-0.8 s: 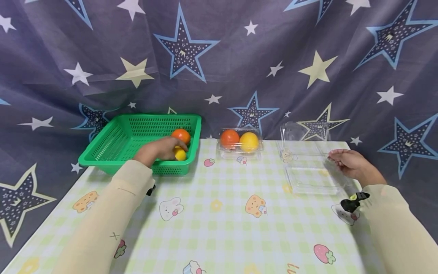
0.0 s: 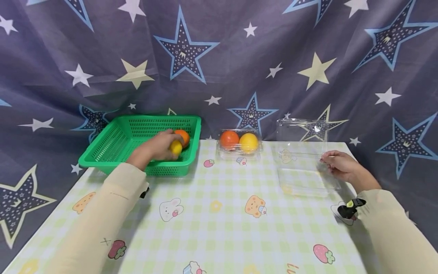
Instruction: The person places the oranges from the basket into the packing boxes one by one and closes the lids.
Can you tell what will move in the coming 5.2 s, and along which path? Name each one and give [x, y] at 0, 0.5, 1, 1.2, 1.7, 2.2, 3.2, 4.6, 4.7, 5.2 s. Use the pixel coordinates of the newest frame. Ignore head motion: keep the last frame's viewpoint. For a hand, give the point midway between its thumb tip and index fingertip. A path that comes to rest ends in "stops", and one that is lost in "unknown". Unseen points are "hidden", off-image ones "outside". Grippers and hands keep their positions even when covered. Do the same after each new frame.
yellow citrus fruit: [175, 148] [174, 143] [178, 141] [179, 139] [187, 135] [203, 139] [226, 159] [237, 175] stops
clear plastic clamshell box: [302, 166] [292, 166] [284, 167] [279, 167] [263, 167] [251, 166] [241, 167] stops
left hand: [176, 150] [176, 146] [180, 144] [181, 142] [190, 137] [205, 141] [226, 162] [235, 177] stops
right hand: [313, 157] [303, 157] [295, 157] [290, 157] [277, 157] [266, 158] [256, 156] stops

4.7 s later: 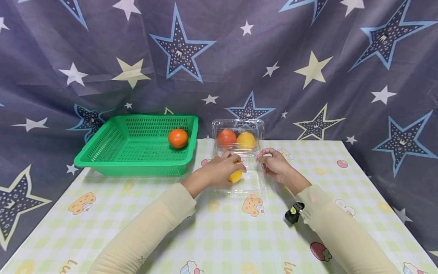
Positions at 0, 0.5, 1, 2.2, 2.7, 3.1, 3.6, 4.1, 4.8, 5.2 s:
yellow citrus fruit: [235, 174] [237, 174] [235, 173] [232, 166] stops
orange tangerine: [178, 139] [178, 139] [178, 139] [178, 139] [182, 137] [181, 140] [177, 142] [179, 130] [203, 122] [240, 144]
left hand: [233, 177] [236, 176] [235, 169] [176, 133] [179, 137] [176, 141] [172, 146] [178, 135] [204, 127] [239, 148]

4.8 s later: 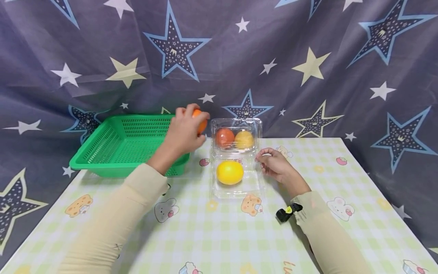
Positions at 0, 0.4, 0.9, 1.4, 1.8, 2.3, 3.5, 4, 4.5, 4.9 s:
orange tangerine: [199, 122] [237, 144] [258, 169] [256, 177] [256, 178] [256, 180] [254, 181] [250, 179] stops
left hand: [201, 126] [236, 147] [257, 167] [255, 178] [254, 178] [256, 183] [252, 188] [236, 153] [216, 131] [215, 133]

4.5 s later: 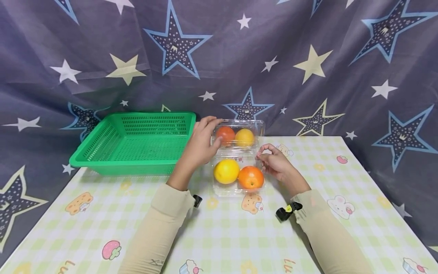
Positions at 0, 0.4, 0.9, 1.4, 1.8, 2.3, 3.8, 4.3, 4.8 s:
left hand: [216, 129] [216, 131] [216, 137] [215, 146] [214, 159] [213, 176] [210, 182] stops
right hand: [253, 153] [253, 153] [259, 152] [266, 135] [255, 158] [257, 176] [256, 186] stops

